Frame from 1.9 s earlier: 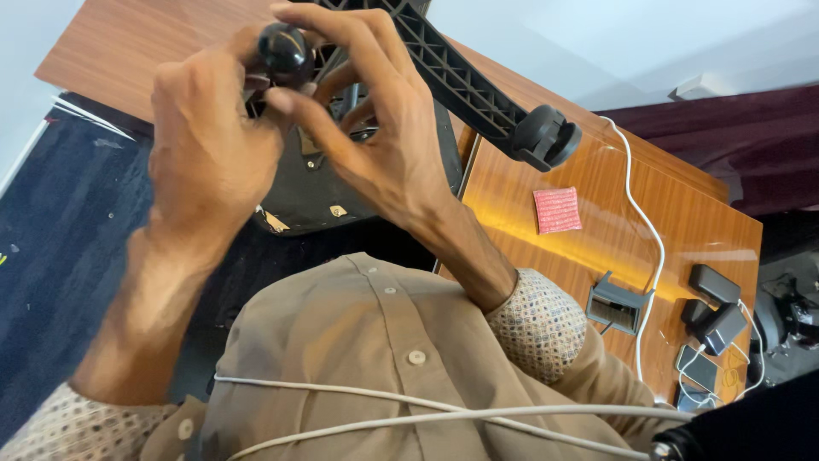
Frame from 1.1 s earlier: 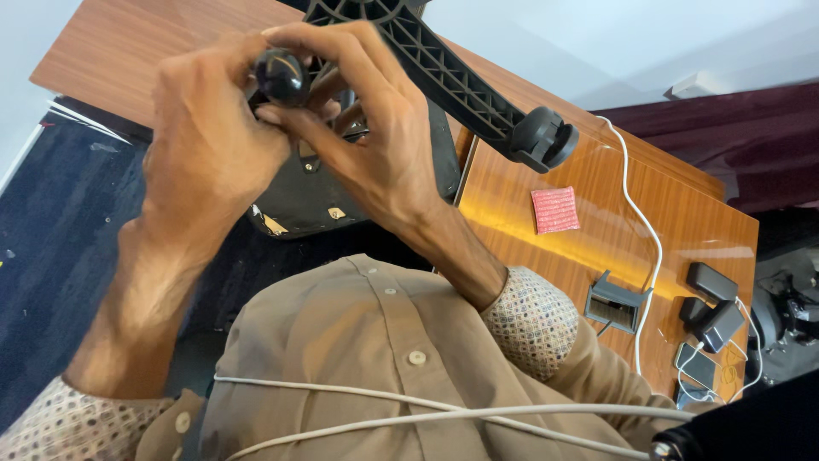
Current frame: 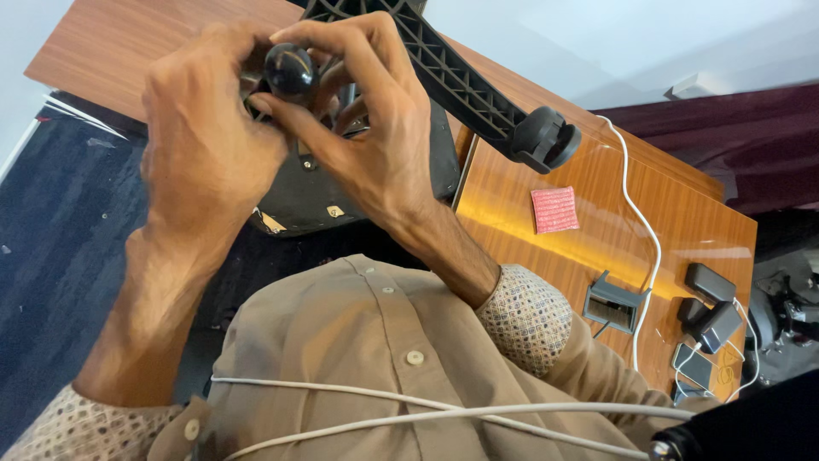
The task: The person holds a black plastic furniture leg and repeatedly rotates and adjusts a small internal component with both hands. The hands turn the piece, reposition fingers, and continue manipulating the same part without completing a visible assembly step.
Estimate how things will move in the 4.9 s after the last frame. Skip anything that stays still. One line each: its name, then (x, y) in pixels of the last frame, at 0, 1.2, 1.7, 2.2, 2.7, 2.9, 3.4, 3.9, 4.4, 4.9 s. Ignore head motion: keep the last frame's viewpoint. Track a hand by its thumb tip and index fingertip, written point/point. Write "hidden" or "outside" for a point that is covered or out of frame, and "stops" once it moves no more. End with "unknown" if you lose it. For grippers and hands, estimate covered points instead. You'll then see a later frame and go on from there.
left hand: (286, 89)/(282, 43) (269, 87)/(286, 26) (284, 91)/(284, 39) (275, 93)/(284, 37) (273, 91)/(282, 37) (279, 95)/(285, 33) (278, 89)/(278, 37) (284, 86)/(289, 41) (268, 90)/(277, 35) (276, 92)/(281, 41)
right hand: (263, 107)/(287, 33) (261, 119)/(296, 46) (265, 117)/(302, 51) (265, 121)/(299, 51) (260, 112)/(290, 43) (271, 113)/(300, 31) (268, 116)/(308, 27) (264, 116)/(299, 36) (265, 121)/(304, 46) (267, 126)/(291, 35)

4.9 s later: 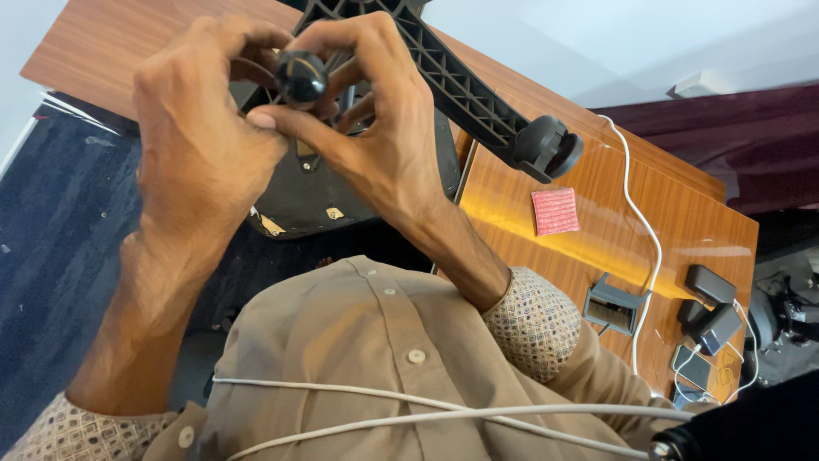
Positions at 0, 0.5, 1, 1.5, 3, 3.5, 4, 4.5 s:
screwdriver with glossy black rounded handle: (301, 77) (304, 76) (297, 70) (306, 51) (283, 52) (272, 71) (251, 59) (271, 38)
left hand: (279, 87)/(284, 35) (285, 91)/(290, 30) (276, 91)/(278, 2) (285, 83)/(296, 16) (278, 78)/(281, 53) (281, 97)/(278, 75) (270, 92)/(261, 78) (251, 71)/(270, 42)
right hand: (269, 120)/(295, 29) (261, 114)/(302, 35) (271, 114)/(301, 37) (279, 94)/(312, 18) (264, 103)/(284, 26) (270, 120)/(279, 28) (254, 109)/(257, 25) (233, 74)/outside

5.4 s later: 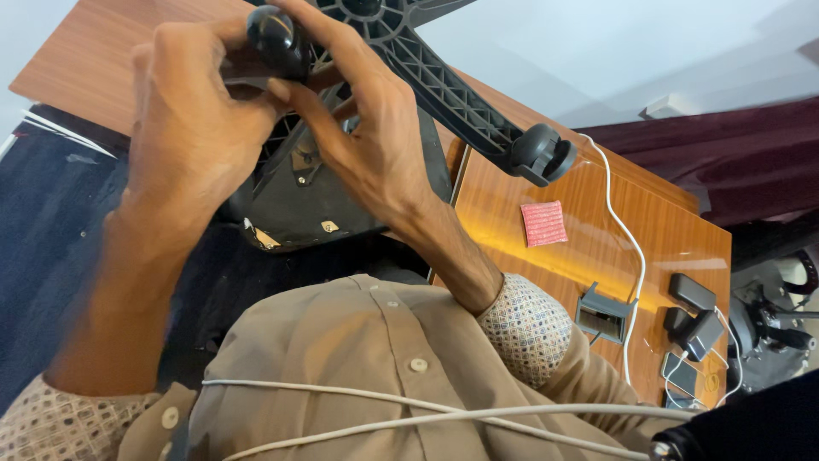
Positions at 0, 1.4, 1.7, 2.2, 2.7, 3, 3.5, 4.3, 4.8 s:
screwdriver with glossy black rounded handle: (278, 40) (264, 61) (262, 60) (270, 58) (268, 52) (266, 61) (266, 43) (273, 46) (279, 52)
left hand: (280, 74)/(276, 34) (281, 93)/(265, 43) (263, 90)/(270, 43) (265, 86)/(274, 43) (267, 81)/(281, 35) (269, 96)/(278, 20) (280, 84)/(279, 42) (289, 63)/(281, 26) (264, 67)/(277, 15)
right hand: (271, 88)/(288, 5) (246, 102)/(250, 19) (260, 111)/(270, 15) (261, 106)/(294, 30) (256, 99)/(292, 30) (258, 96)/(266, 24) (269, 89)/(265, 2) (248, 80)/(283, 2) (244, 77)/(289, 9)

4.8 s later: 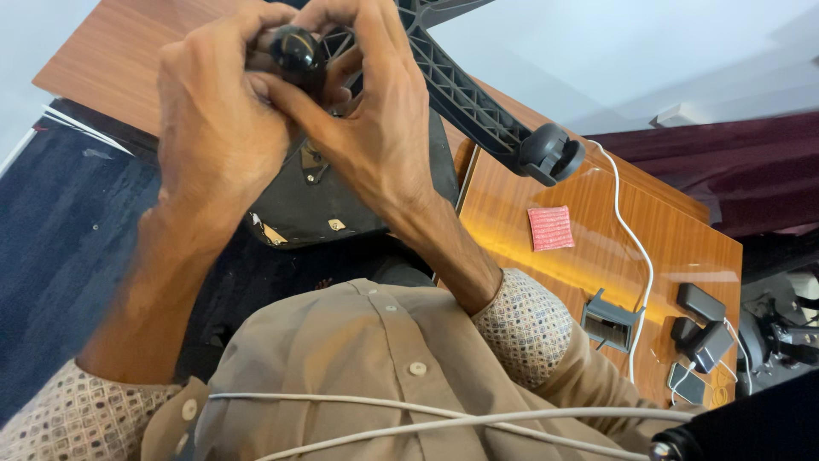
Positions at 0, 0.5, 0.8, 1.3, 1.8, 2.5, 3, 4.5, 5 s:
screwdriver with glossy black rounded handle: (296, 53) (295, 54) (297, 44) (300, 36) (304, 37) (292, 36) (294, 46) (300, 35) (301, 33)
left hand: (280, 67)/(294, 16) (295, 70)/(303, 9) (300, 86)/(316, 20) (298, 78)/(307, 33) (299, 75)/(303, 42) (299, 84)/(298, 34) (304, 86)/(299, 39) (302, 80)/(306, 15) (304, 79)/(312, 9)
right hand: (260, 77)/(307, 10) (273, 90)/(296, 16) (286, 87)/(310, 4) (285, 89)/(317, 5) (284, 79)/outside (285, 74)/outside (284, 83)/(301, 7) (293, 80)/outside (300, 81)/outside

